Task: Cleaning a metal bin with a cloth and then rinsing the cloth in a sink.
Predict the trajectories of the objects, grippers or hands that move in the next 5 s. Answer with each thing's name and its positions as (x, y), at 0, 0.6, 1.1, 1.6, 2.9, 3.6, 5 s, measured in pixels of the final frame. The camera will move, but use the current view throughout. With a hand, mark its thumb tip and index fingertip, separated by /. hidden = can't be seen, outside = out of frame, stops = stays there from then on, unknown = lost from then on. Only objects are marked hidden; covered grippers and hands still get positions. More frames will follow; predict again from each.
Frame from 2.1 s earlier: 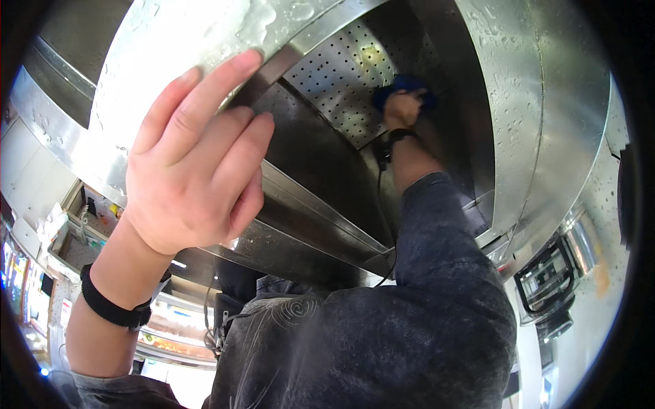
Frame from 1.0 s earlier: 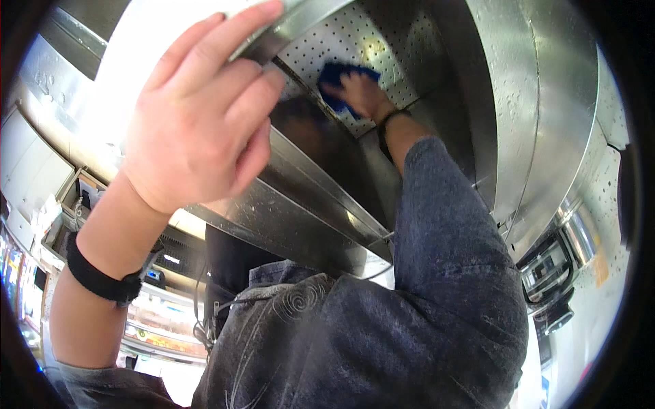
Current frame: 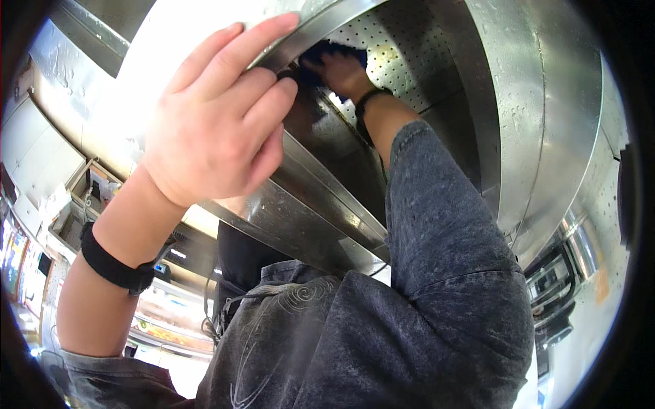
blue cleaning cloth: (330, 61) (340, 86) (333, 76) (331, 64) (362, 55) (357, 76) (352, 75)
right hand: (329, 76)/(310, 66) (343, 95)/(322, 83) (329, 89)/(310, 75) (325, 81)/(306, 63) (354, 59)/(348, 35) (353, 82)/(335, 60) (347, 83)/(331, 62)

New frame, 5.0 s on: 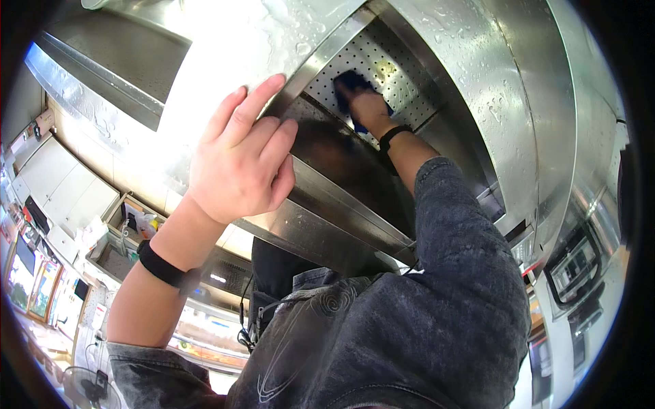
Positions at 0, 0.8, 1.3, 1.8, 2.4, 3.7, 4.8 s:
blue cleaning cloth: (358, 95) (372, 88) (352, 100) (359, 90) (363, 102) (359, 99) (364, 93)
right hand: (355, 103)/(337, 86) (369, 96)/(359, 77) (348, 101)/(332, 88) (364, 93)/(346, 76) (364, 99)/(350, 82) (355, 102)/(345, 84) (354, 96)/(341, 82)

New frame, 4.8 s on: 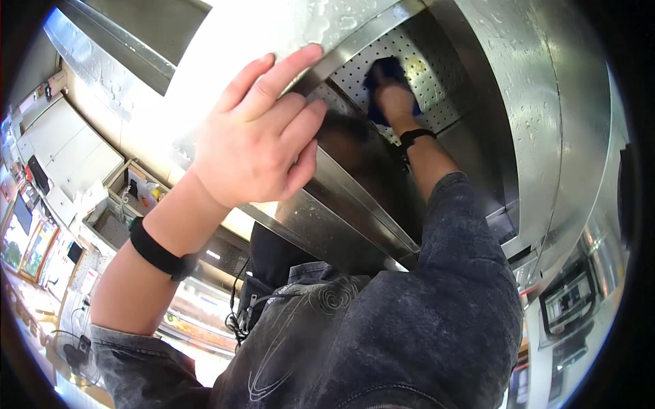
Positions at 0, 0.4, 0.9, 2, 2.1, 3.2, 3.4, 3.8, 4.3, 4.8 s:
blue cleaning cloth: (388, 87) (386, 80) (393, 85) (378, 92) (381, 89) (392, 105) (385, 93) (380, 97) (371, 81) (395, 69)
right hand: (377, 89)/(366, 72) (375, 86)/(364, 67) (381, 90)/(376, 69) (377, 91)/(368, 72) (381, 88)/(372, 69) (393, 113)/(375, 97) (384, 101)/(363, 86) (373, 102)/(355, 85) (368, 88)/(352, 66) (396, 65)/(407, 46)

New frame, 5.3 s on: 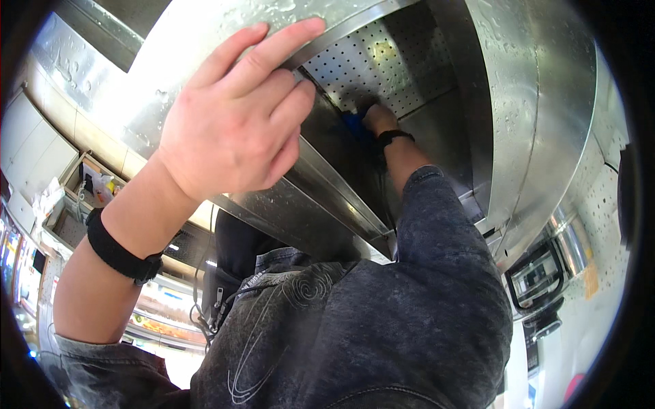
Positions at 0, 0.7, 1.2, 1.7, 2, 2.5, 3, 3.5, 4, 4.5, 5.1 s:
blue cleaning cloth: (357, 121) (352, 116) (363, 71) (377, 91) (377, 91) (391, 98) (369, 113) (373, 116) (357, 120) (369, 120) (377, 109)
left hand: (281, 121)/(306, 91) (285, 117)/(311, 84) (285, 112)/(317, 84) (294, 113)/(323, 86) (388, 111)/(393, 103) (376, 96)/(398, 98) (358, 111)/(366, 116) (358, 113)/(359, 112) (358, 116)/(358, 114) (362, 113)/(362, 109) (377, 109)/(385, 110)
right hand: (369, 119)/(375, 118) (359, 120)/(365, 117) (375, 77)/(391, 85) (423, 247)/(414, 246) (362, 318)/(356, 317) (304, 277)/(301, 283) (298, 273)/(295, 273) (303, 291)/(299, 293) (419, 240)/(429, 226) (402, 236)/(406, 227) (394, 250)/(398, 240)

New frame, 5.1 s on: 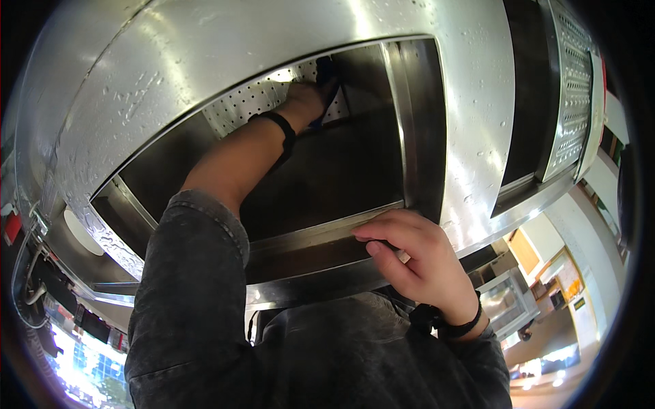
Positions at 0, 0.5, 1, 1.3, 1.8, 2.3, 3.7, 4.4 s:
blue cleaning cloth: (325, 87) (329, 82) (268, 100) (246, 107) (212, 121) (214, 129) (251, 190) hidden
left hand: (324, 88)/(335, 74) (325, 79)/(326, 54) (263, 81)/(261, 90) (215, 95)/(212, 100) (205, 130)/(199, 128) (205, 150)/(200, 141) (241, 275)/(232, 252) (236, 277)/(217, 251)
right hand: (377, 246)/(368, 232) (408, 268)/(398, 258) (430, 258)/(421, 244) (439, 256)/(431, 241) (458, 269)/(456, 256) (451, 280)/(450, 268) (249, 181)/(261, 177) (224, 100)/(227, 92)

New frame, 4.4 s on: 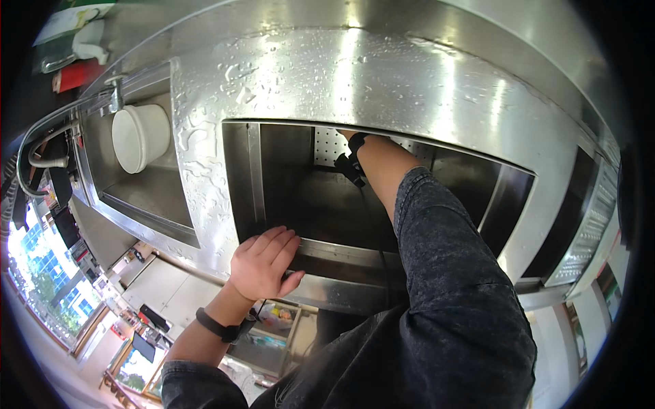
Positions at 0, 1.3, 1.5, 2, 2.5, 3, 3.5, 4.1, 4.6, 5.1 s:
blue cleaning cloth: hidden (285, 160) (311, 123) (311, 124) (341, 117) (291, 139) (296, 138) (312, 139) (315, 160) hidden
right hand: (329, 112)/(331, 105) (288, 173)/(288, 136) (307, 133)/(313, 111) (308, 133)/(308, 112) (312, 134)/(312, 120) (287, 140)/(293, 123) (293, 122)/(295, 131) (313, 119)/(308, 121) (304, 147)/(305, 149) (378, 177)/(381, 179)

